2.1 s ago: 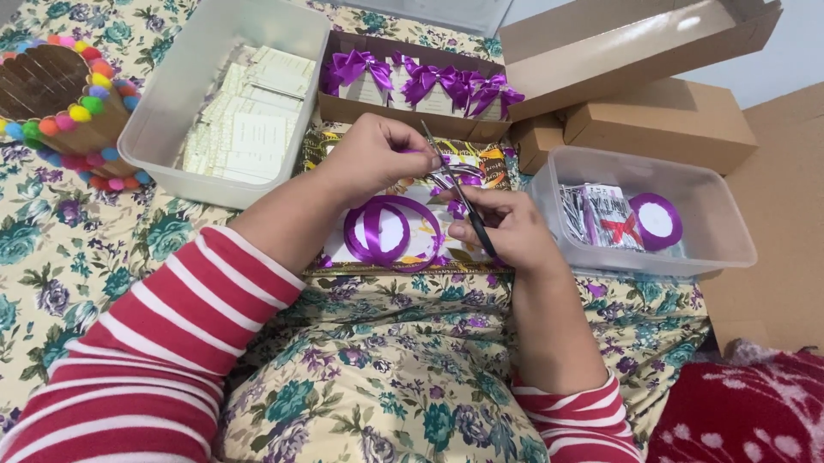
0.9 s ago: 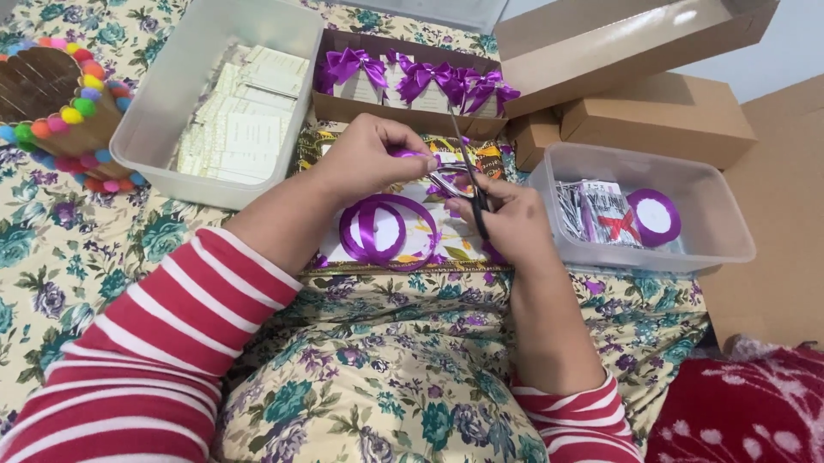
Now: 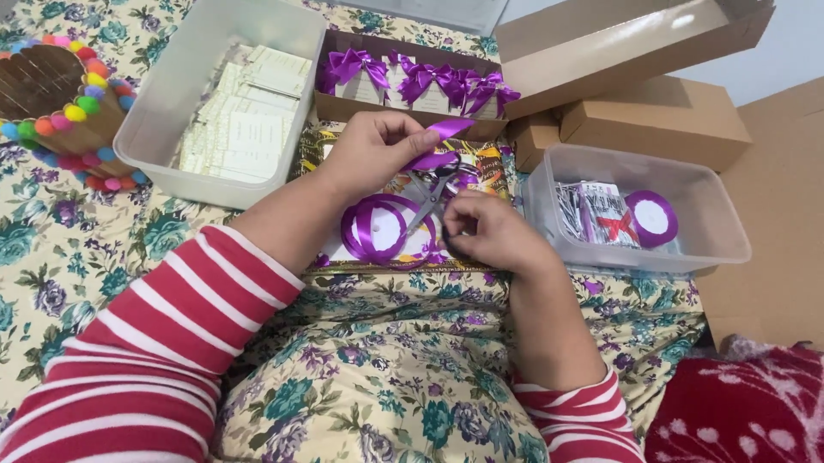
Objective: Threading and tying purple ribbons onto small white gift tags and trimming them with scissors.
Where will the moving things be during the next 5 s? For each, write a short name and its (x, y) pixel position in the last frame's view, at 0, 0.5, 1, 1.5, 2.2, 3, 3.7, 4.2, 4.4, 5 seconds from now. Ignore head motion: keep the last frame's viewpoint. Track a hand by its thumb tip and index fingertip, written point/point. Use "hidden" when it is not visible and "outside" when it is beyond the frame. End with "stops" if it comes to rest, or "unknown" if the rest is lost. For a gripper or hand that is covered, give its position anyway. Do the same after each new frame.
purple satin ribbon piece: (433, 141) (442, 165) (450, 153) (463, 160) (442, 183) (444, 152) (445, 163) (440, 170) (439, 172) (438, 179)
left hand: (437, 135)/(433, 149) (451, 175)/(425, 193) (434, 162)/(443, 163) (434, 159)/(438, 157) (436, 183)/(441, 169) (433, 154)/(430, 141) (443, 160)/(436, 150) (434, 174)/(433, 137) (436, 177)/(435, 136) (437, 178)/(438, 146)
right hand: (456, 245)/(453, 238) (453, 167)/(433, 146) (476, 145)/(474, 123) (502, 132)/(456, 161) (465, 169)/(466, 157) (458, 159)/(464, 151) (449, 163)/(460, 152) (448, 180)/(465, 135) (450, 180)/(464, 131) (446, 176)/(442, 157)

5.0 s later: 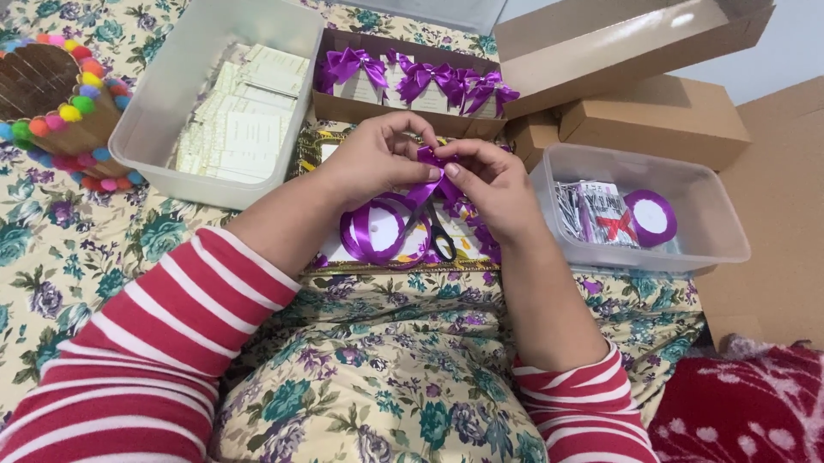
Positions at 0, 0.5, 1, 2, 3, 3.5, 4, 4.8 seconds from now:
silver twist tie: hidden hidden (565, 197) (472, 127) (453, 151) (463, 151) (437, 142) (436, 147)
left hand: (435, 176)/(435, 143) (432, 176)/(433, 117) (436, 173)/(440, 134) (438, 184)/(441, 140) (437, 182)/(442, 139) (434, 174)/(435, 156) (439, 166)/(434, 152) (433, 168)/(428, 156)
right hand: (444, 174)/(440, 155) (588, 184)/(583, 159) (572, 216)/(574, 210) (489, 139)/(491, 129) (469, 163)/(465, 163) (471, 158)/(475, 151) (447, 177)/(449, 161) (449, 174)/(464, 144)

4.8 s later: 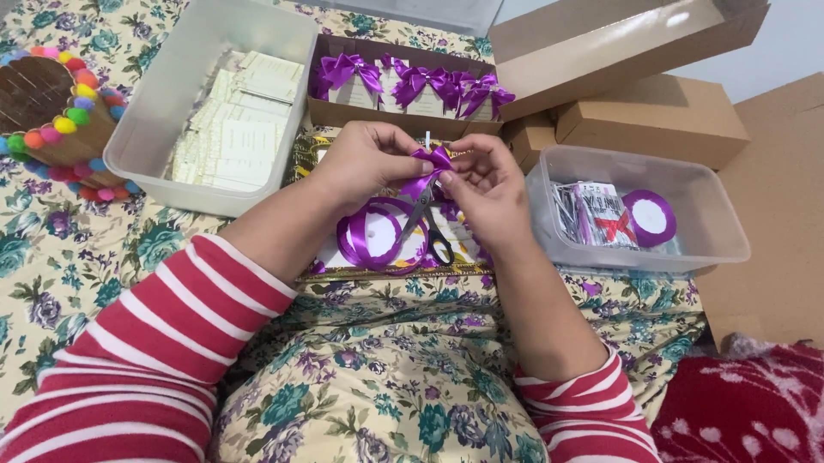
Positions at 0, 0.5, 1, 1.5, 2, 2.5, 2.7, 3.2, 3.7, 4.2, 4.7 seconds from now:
purple satin ribbon piece: (430, 170) (430, 190) (424, 187) (424, 183) (428, 182) (432, 184) (432, 185) (439, 183) (443, 174) (444, 179) (442, 182)
silver twist tie: (429, 149) (432, 162) (428, 166) (429, 180) (437, 180) (442, 177) (445, 175) (437, 186) stops
left hand: (426, 170)/(421, 158) (434, 188)/(431, 176) (432, 176)/(422, 167) (428, 179)/(423, 163) (430, 178)/(427, 163) (435, 186)/(433, 164) (439, 190)/(435, 166) (437, 193)/(433, 173) (438, 177)/(434, 159) (434, 181)/(433, 162) (436, 188)/(436, 168)
right hand: (442, 175)/(456, 146) (441, 172)/(440, 165) (430, 170)/(427, 167) (432, 180)/(433, 174) (443, 182)/(444, 176) (449, 183)/(447, 181) (452, 182)/(447, 181) (455, 180)/(449, 171) (441, 198)/(464, 144) (443, 200)/(462, 153) (443, 194)/(456, 157)

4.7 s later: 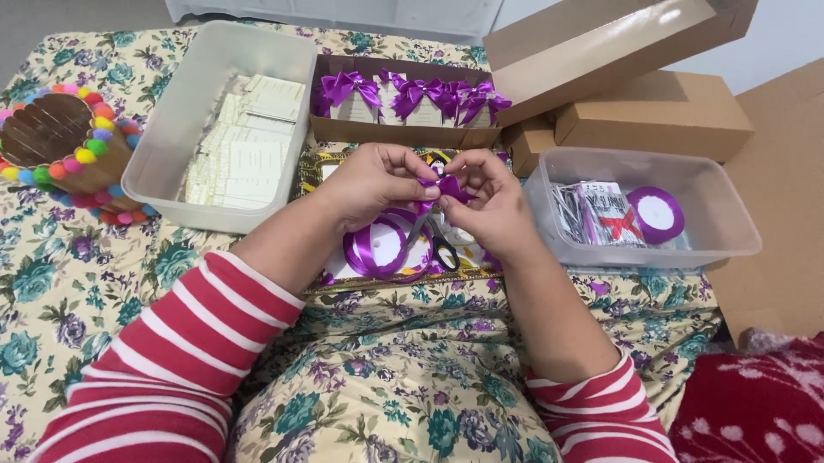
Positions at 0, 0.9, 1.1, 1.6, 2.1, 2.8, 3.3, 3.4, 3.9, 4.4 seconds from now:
silver twist tie: (434, 194) (433, 189) (434, 184) (434, 183) (434, 179) (444, 190) (447, 192) (447, 191) (448, 195) (454, 183)
left hand: (433, 197)/(432, 177) (430, 187)/(428, 173) (432, 189)/(429, 176) (428, 186)/(427, 173) (436, 192)/(431, 176) (402, 157)/(427, 145) (437, 190)/(438, 179) stops
right hand: (440, 202)/(451, 165) (434, 204)/(449, 163) (435, 202)/(445, 171) (435, 199)/(443, 170) (434, 203)/(442, 174) (452, 180)/(450, 179) (451, 178)/(449, 177) (453, 178)/(450, 177) (447, 187)/(447, 189) (455, 189)/(442, 190)

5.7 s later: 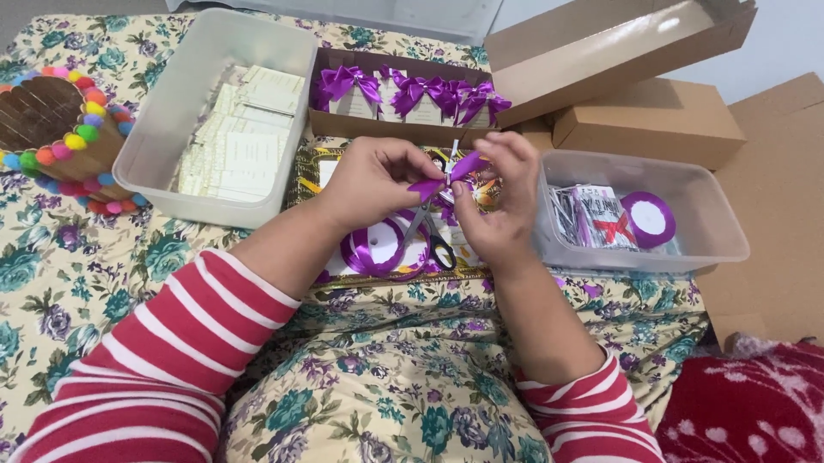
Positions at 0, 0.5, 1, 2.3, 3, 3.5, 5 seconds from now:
silver twist tie: (451, 165) (446, 179) (444, 178) (438, 185) stops
right hand: (456, 178)/(480, 141) (446, 185)/(445, 170) (441, 183)/(445, 170) (444, 186)/(445, 181) (448, 187)/(435, 184) (440, 189)/(443, 185) (450, 194)/(447, 181)

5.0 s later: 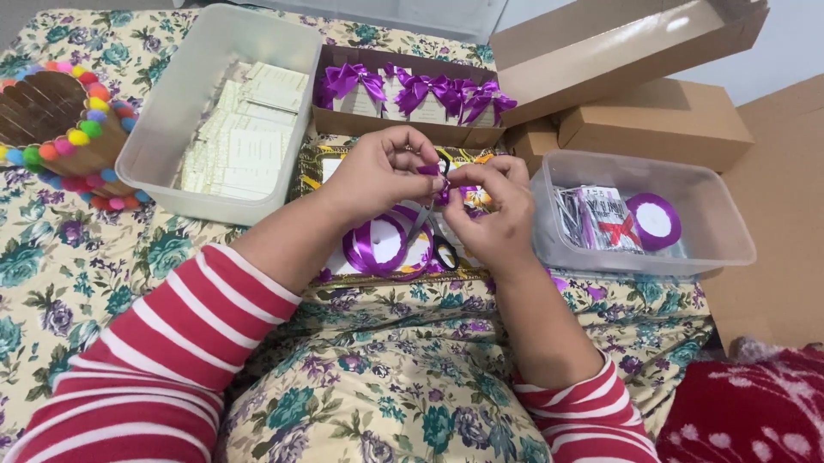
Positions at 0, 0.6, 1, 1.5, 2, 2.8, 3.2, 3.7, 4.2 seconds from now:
left hand: (435, 188)/(435, 162) (433, 189)/(430, 166) (435, 181)/(425, 160) (433, 175)/(422, 153) (436, 178)/(427, 158) (435, 175)/(428, 156) (431, 181)/(432, 151) (444, 196)/(450, 164) (433, 191)/(441, 182)

